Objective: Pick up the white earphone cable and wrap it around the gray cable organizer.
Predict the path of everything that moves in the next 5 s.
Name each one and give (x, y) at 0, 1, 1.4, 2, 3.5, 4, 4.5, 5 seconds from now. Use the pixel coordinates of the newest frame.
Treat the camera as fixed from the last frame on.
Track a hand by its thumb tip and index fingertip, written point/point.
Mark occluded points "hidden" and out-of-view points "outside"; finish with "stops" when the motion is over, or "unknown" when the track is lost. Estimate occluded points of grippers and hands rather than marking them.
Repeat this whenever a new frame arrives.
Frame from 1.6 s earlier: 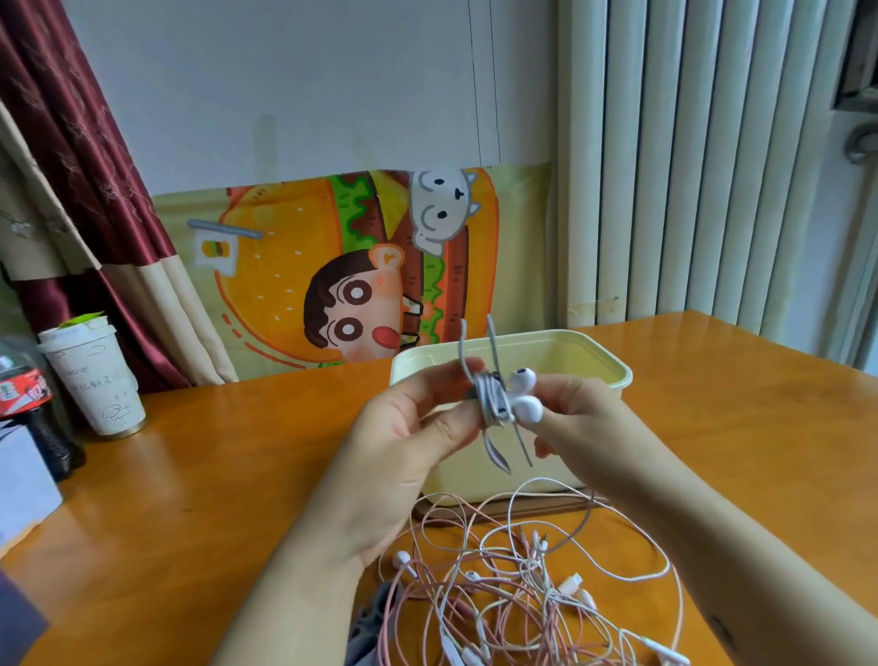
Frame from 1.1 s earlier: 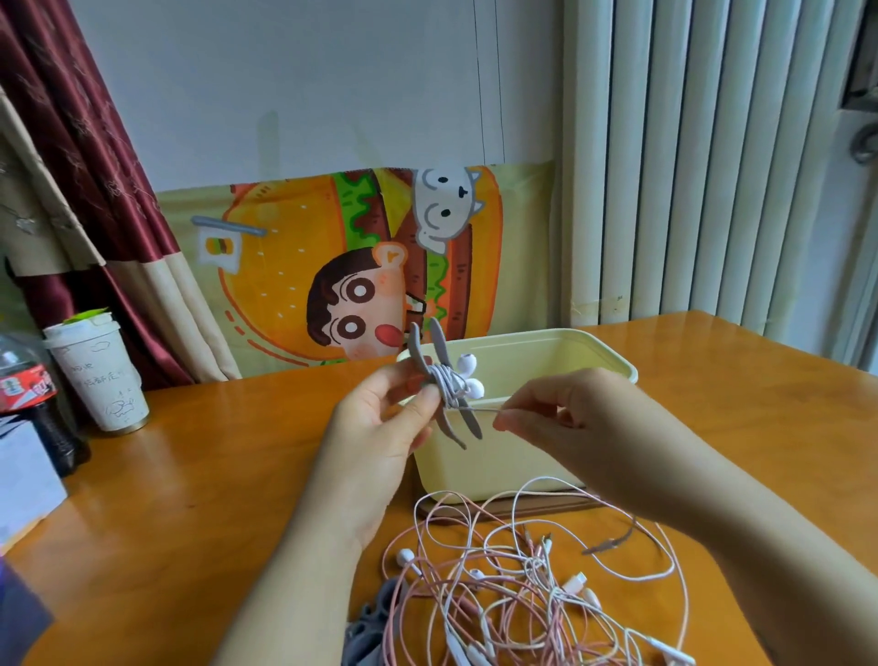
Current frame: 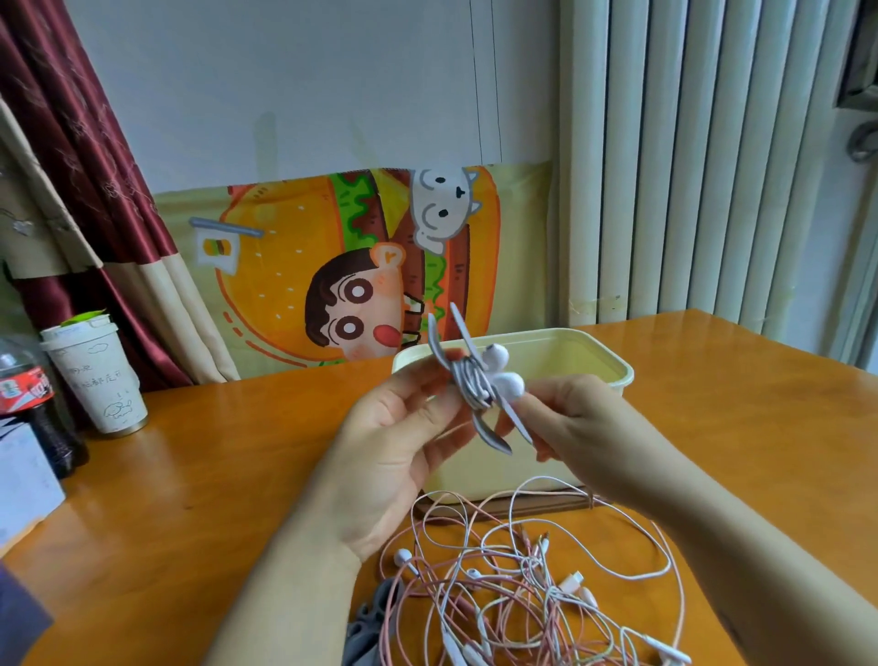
gray cable organizer: (473, 382) (474, 419) (502, 447) (496, 419) (499, 390) (508, 460) (498, 451) (500, 410)
white earphones: (480, 382) (481, 420) (510, 450) (506, 419) (506, 409) (508, 472) (499, 463) (492, 417)
left hand: (475, 388)/(491, 356) (463, 422)/(480, 391) (499, 445)/(520, 411) (501, 434)/(523, 381) (502, 445)/(508, 381) (488, 496)/(531, 425) (495, 464)/(509, 417) (476, 409)/(487, 367)
right hand: (500, 385)/(514, 437) (498, 402)/(508, 412) (494, 408)/(500, 407) (523, 369)/(522, 371) (562, 362)/(540, 375) (550, 403)/(534, 430) (516, 419)/(491, 438) (527, 397)/(511, 404)

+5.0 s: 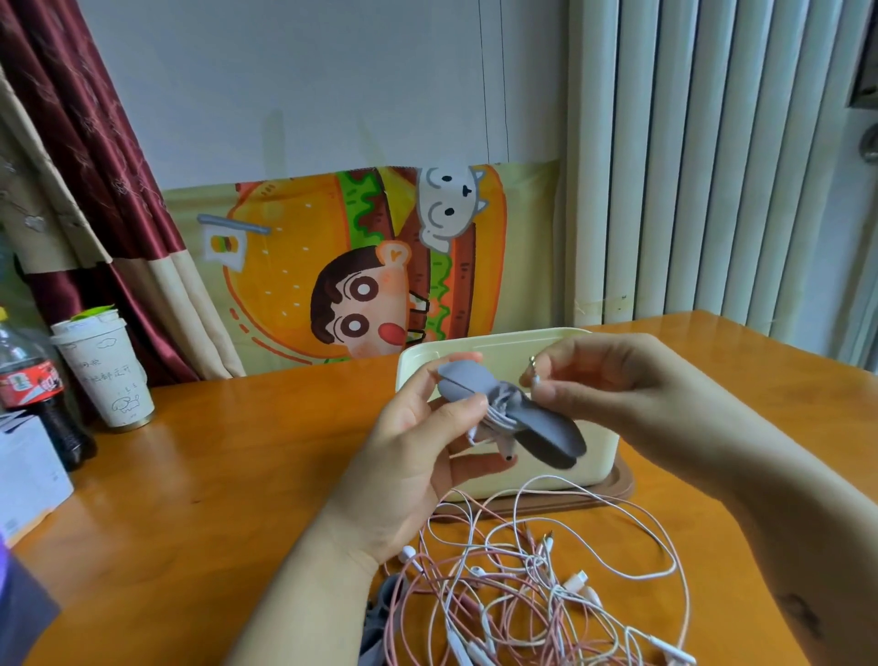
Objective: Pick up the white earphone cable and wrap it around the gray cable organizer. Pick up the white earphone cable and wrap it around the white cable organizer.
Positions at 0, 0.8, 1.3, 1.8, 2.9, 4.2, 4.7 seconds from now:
gray cable organizer: (508, 408) (457, 368) (505, 404) (477, 388) (481, 347) hidden hidden
white earphones: (499, 415) (461, 379) (511, 412) (485, 399) (494, 359) hidden hidden
white earphones: (535, 582) (535, 582) (535, 582) (535, 582) (535, 582) (535, 582) (491, 609)
left hand: (484, 406)/(495, 365) (452, 369)/(441, 345) (503, 407)/(495, 369) (472, 387)/(457, 350) (495, 365)/(479, 323) (458, 446)/(472, 422) (453, 649)/(487, 631)
right hand: (536, 395)/(519, 401) (542, 351)/(546, 373) (521, 380)/(514, 380) (494, 403)/(476, 375) (507, 366)/(495, 337) (521, 563)/(502, 551) outside

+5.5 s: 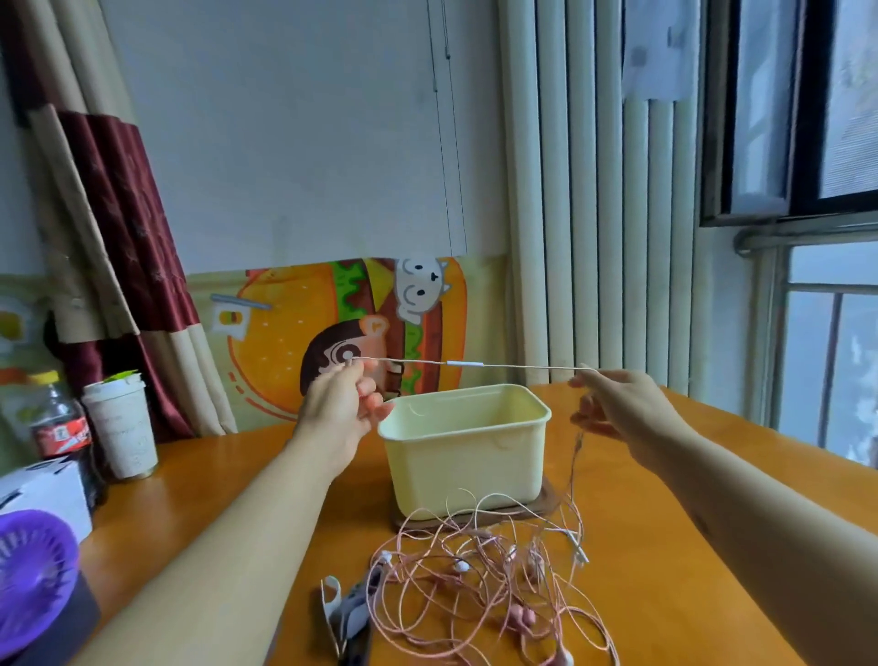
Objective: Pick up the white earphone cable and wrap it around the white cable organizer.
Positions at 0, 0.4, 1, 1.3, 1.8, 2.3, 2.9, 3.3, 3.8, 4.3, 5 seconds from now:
white earphones: (466, 364) (454, 400) (470, 405) (474, 407) (443, 377) (398, 370) (506, 441) (486, 424) (468, 374) (481, 409) (534, 415)
tangle of pink earphones: (487, 584) (487, 584) (487, 584) (487, 584) (487, 584) (540, 517) (540, 537) (541, 537) (586, 539) (623, 530) (594, 541)
left hand: (358, 362)/(378, 366) (342, 401)/(353, 396) (486, 452)/(455, 362) (501, 426)/(502, 389) (355, 338)/(384, 369) (294, 371)/(355, 375) (453, 364)/(556, 429) (449, 420)/(472, 455) (348, 384)/(360, 373) (387, 401)/(392, 396) (544, 413)/(531, 409)
right hand: (575, 370)/(564, 384) (578, 360)/(563, 395) (462, 373)/(455, 409) (466, 372)/(465, 408) (507, 417)/(493, 397) (547, 338)/(544, 379) (526, 323)/(526, 370) (570, 335)/(557, 360) (617, 384)/(618, 415) (619, 362)/(601, 408) (518, 400)/(528, 457)

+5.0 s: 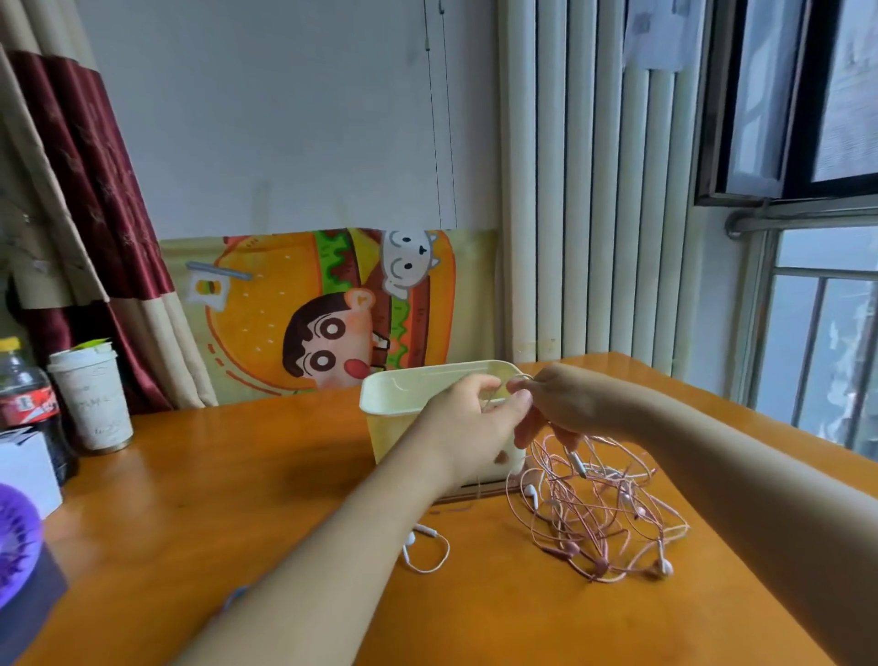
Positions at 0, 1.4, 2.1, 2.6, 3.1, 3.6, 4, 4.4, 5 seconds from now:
white earphones: (519, 391) (420, 341) (514, 379) (506, 371) (501, 362) (480, 356) (471, 378) (461, 409) (453, 383)
tangle of pink earphones: (597, 511) (597, 511) (597, 511) (553, 533) (547, 540) (545, 536) (516, 535) (554, 554) (552, 559)
left hand: (529, 388)/(516, 385) (274, 247)/(305, 238) (540, 445)/(533, 427) (513, 454)/(499, 444) (507, 435)/(503, 437) (481, 365)/(501, 381) (463, 347)/(485, 359) (455, 381)/(466, 403) (477, 372)/(493, 386)
right hand: (503, 375)/(511, 433) (543, 417)/(553, 435) (535, 310)/(517, 334) (597, 273)/(559, 285) (573, 286)/(545, 284) (562, 284)/(537, 302) (481, 401)/(476, 405) (503, 422)/(502, 424) (451, 427)/(447, 424)

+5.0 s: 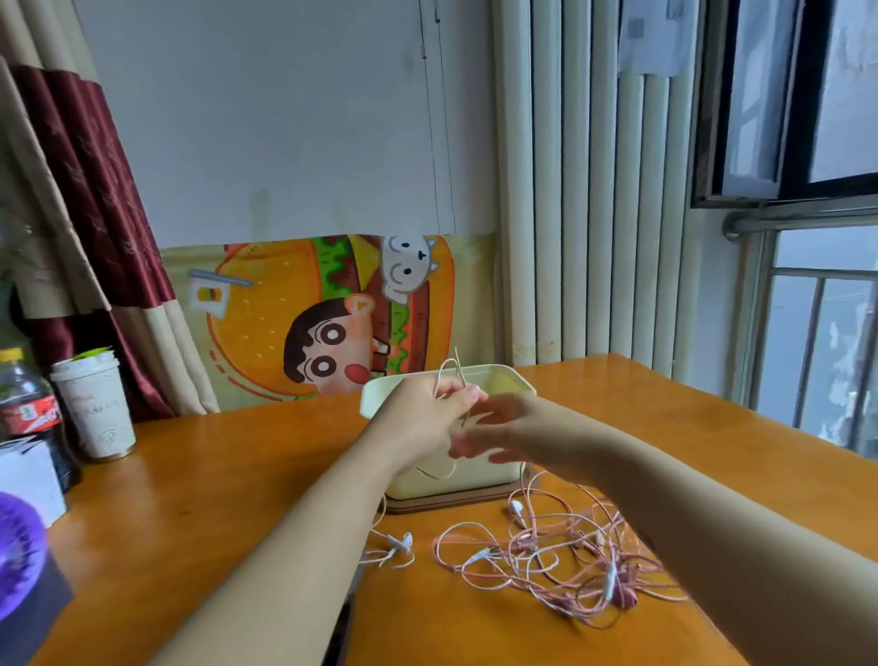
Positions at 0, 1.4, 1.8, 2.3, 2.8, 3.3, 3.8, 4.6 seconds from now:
white earphones: (450, 391) (374, 418) (318, 455) (379, 354) (404, 424) (414, 443) (404, 450) (414, 417)
white cable organizer: (305, 589) (305, 589) (305, 589) (305, 589) (310, 604) (279, 449) (368, 412) (365, 422)
left hand: (473, 380)/(489, 394) (261, 414)/(280, 426) (352, 374)/(369, 388) (351, 512)/(355, 509) (281, 587)/(327, 565) (277, 477)/(249, 467) (382, 427)/(387, 398) (396, 448)/(399, 467)
right hand: (448, 435)/(445, 432) (503, 407)/(500, 428) (315, 415)/(319, 374) (400, 314)/(389, 342) (388, 338)/(389, 366) (359, 392)/(368, 388) (365, 400)/(380, 409) (436, 352)/(433, 372)

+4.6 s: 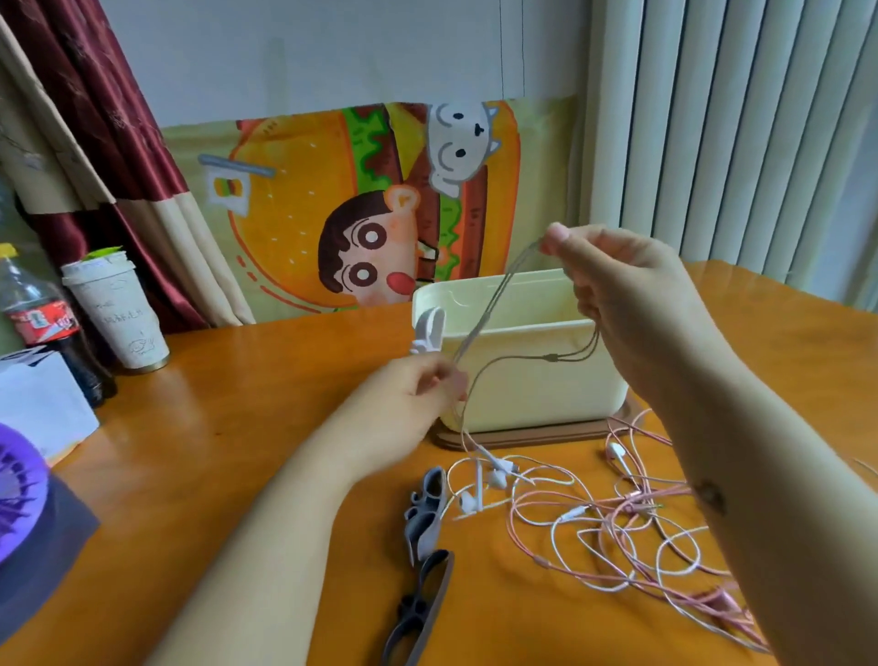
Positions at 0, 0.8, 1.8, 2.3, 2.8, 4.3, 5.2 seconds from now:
white earphones: (501, 330) (481, 428) (447, 377) (523, 416) (526, 446) (514, 391) (454, 363)
white cable organizer: (428, 334) (422, 336) (384, 278) (424, 329) (466, 406) (487, 363) (426, 298)
left hand: (470, 371)/(474, 395) (457, 386)/(448, 406) (436, 330)/(434, 349) (437, 340)/(460, 302) (499, 412)/(515, 418) (519, 383)/(518, 413) (429, 303)/(466, 322)
right hand: (542, 226)/(536, 261) (480, 360)/(484, 308) (423, 376)/(419, 282) (465, 367)/(459, 362) (472, 390)/(465, 391) (513, 285)/(503, 295) (438, 343)/(455, 320)

